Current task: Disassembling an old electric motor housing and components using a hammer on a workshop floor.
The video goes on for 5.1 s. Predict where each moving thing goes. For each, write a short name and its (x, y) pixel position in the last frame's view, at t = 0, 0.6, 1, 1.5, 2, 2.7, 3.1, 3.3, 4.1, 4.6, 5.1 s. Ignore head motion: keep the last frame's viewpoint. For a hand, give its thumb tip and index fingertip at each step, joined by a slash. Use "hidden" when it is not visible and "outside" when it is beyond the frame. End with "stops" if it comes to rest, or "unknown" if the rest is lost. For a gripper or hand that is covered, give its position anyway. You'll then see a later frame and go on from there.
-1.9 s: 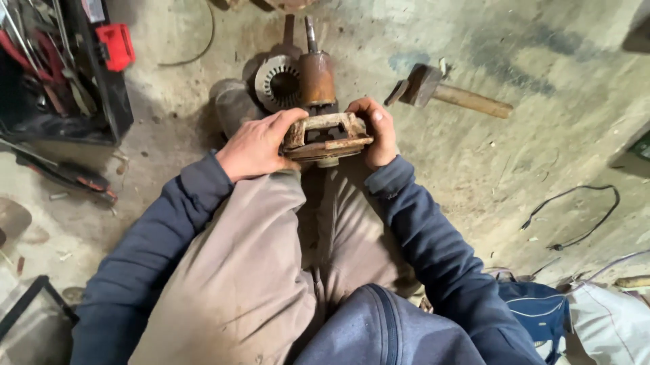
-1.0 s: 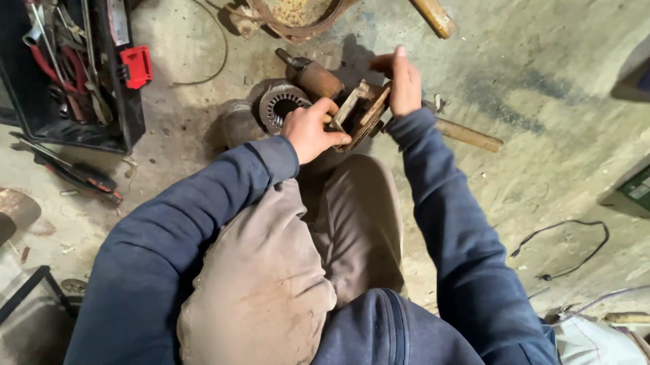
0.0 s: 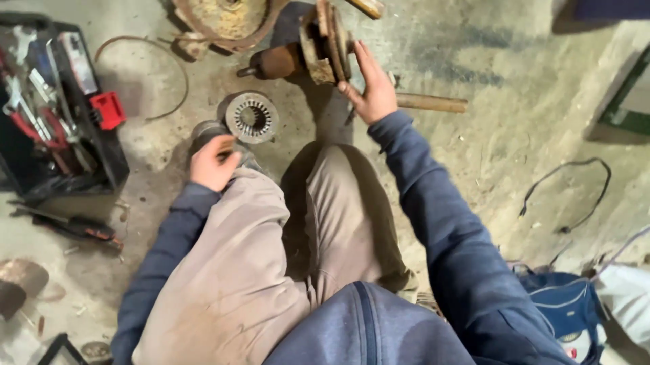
round rusty pump housing: (229, 16) (229, 16) (229, 16) (229, 16) outside outside outside outside stops
small curved metal fragment: (350, 116) (350, 116) (336, 111) (284, 50) outside stops
left hand: (237, 155)/(231, 138) (231, 185)/(228, 159) (235, 179)/(231, 157) (236, 159)/(231, 145) (210, 63)/outside (238, 32)/outside (210, 22)/outside (217, 76)/(181, 42) outside/(261, 338) outside/(284, 352) outside
right hand: (342, 86)/(362, 43) (355, 141)/(359, 133) (333, 121)/(341, 129) (271, 84)/(280, 94) (341, 186)/(343, 177) (343, 178)/(343, 173) (346, 174)/(345, 169) (345, 169)/(343, 167) (340, 149)/(338, 139) (295, 116)/(290, 102) (292, 123)/(287, 112)

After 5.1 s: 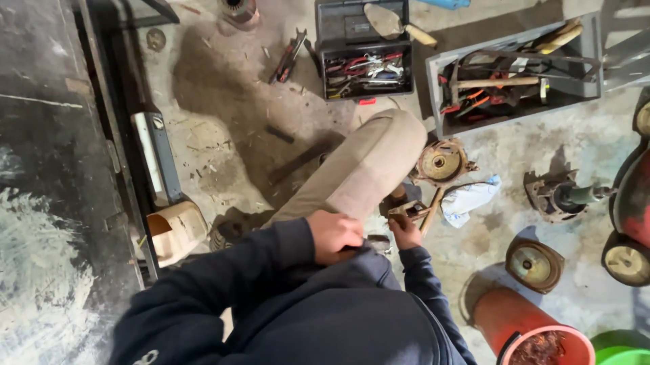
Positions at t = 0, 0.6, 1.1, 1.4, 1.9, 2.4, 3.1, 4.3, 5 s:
short club hammer with wooden handle: (379, 243) (379, 243) (379, 243) (379, 243) (379, 243) (379, 243) (376, 276) (424, 245) (438, 252)
dark steel chisel: (279, 133) (279, 133) (279, 133) (285, 137) (332, 132) (430, 222) (417, 226) hidden hidden
left hand: (354, 255)/(355, 249) (355, 234)/(366, 230) (285, 153)/(287, 137) (288, 137)/(298, 130) (336, 143)/(337, 138) (429, 227)/(431, 225) (417, 233)/(421, 231) (406, 238)/(417, 240) (399, 240)/(420, 236)
right hand: (391, 219)/(391, 214) (394, 229)/(397, 229) (380, 246)/(379, 248) (349, 265)/(346, 267) (349, 258)/(347, 260) (382, 238)/(384, 238) (377, 264)/(386, 267) (417, 253)/(431, 256) (432, 259)/(446, 265)

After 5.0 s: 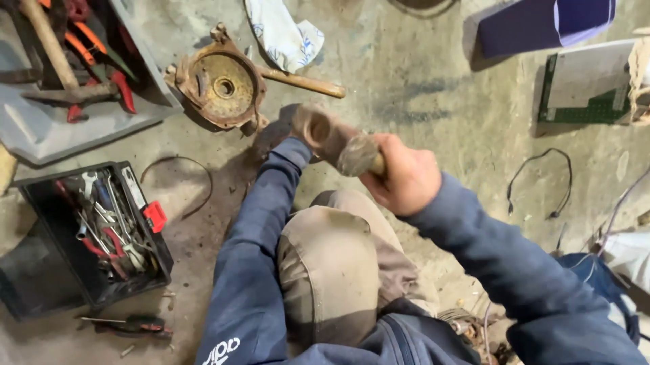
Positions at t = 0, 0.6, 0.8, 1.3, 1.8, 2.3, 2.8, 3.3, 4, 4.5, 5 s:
rusty motor rotor with impeller and bracket: (296, 129) (296, 129) (296, 129) (296, 129) (296, 129) (296, 129) (316, 143) (319, 142) (311, 144) (291, 130) (302, 127)
short club hammer with wooden handle: (350, 149) (361, 132) (361, 139) (395, 130) (394, 210) (378, 204) (376, 203) (377, 185) stops
dark steel chisel: hidden hidden hidden hidden (316, 140) (317, 150) (315, 127) (316, 130) (297, 119) (256, 116) (274, 98)
left hand: (336, 139)/(328, 108) (342, 133)/(337, 118) (340, 132)/(334, 107) (346, 123)/(342, 116) (333, 140)/(333, 133) (335, 152)/(335, 144) (326, 132)/(322, 101) (326, 135)/(321, 102) (307, 122)/(305, 98) (269, 115)/(268, 115) (291, 91)/(291, 86)
right hand: (365, 171)/(373, 146) (366, 157)/(378, 136) (378, 174)/(391, 152) (398, 164)/(408, 143) (389, 215)/(391, 220) (378, 206)/(375, 216) (374, 206)/(376, 215) (371, 178)/(375, 175) (325, 131)/(333, 136) (302, 104)/(316, 117) (367, 163)/(371, 170)

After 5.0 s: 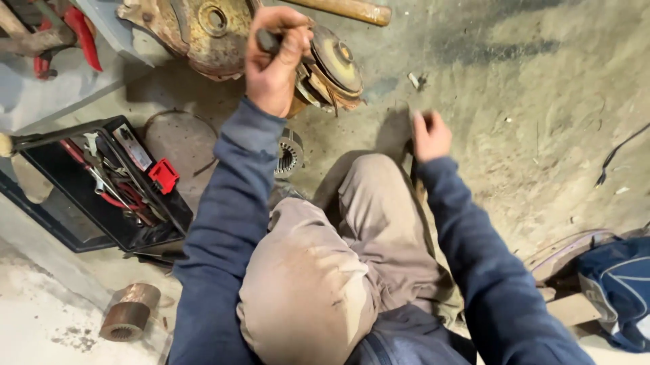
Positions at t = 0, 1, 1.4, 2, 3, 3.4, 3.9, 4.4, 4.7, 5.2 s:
short club hammer with wooden handle: (414, 152) (425, 158) (427, 164) (359, 143) (280, 199) (259, 219) (426, 137) (421, 170) (420, 167) (416, 162)
dark steel chisel: (276, 44) (293, 67) (316, 91) (346, 58) hidden hidden (298, 42) (261, 20) (275, 26) (272, 9)
left hand: (298, 36)/(299, 23) (317, 62)/(315, 53) (348, 82)/(349, 77) (369, 61)/(365, 49) (354, 50)/(354, 25) (357, 52)/(361, 44) (327, 17)/(337, 13) (280, 3)/(293, 0) outside outside
right hand: (417, 114)/(421, 122) (412, 170)/(422, 164) (418, 179)/(425, 162) (402, 177)/(418, 138) (339, 211)/(357, 171) (338, 235)/(356, 188) (430, 168)/(434, 163) (419, 175)/(416, 194) (420, 172)/(416, 190) (415, 169)/(413, 187)

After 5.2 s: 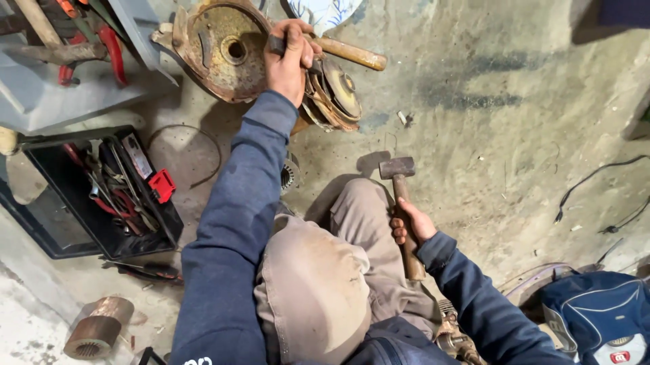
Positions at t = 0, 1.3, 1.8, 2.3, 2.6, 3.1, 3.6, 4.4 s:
short club hammer with wooden handle: (402, 193) (396, 193) (415, 128) (338, 71) (346, 79) (371, 79) (434, 156) (425, 167)
dark steel chisel: (289, 53) (295, 65) (330, 91) (357, 89) (354, 89) (357, 99) (312, 74) (339, 111)
left hand: (295, 31)/(305, 31) (296, 41)/(308, 44) (348, 73)/(347, 73) (372, 73)/(367, 78) (366, 75)/(371, 69) (371, 91)/(373, 88) (335, 63)/(337, 63) (348, 116)/(352, 99)
right hand: (401, 199)/(398, 215) (396, 201)/(391, 214) (422, 161)/(426, 173) (360, 113)/(384, 90) (365, 116)/(391, 94) (387, 105)/(411, 102) (435, 179)/(421, 187) (429, 186)/(415, 196)

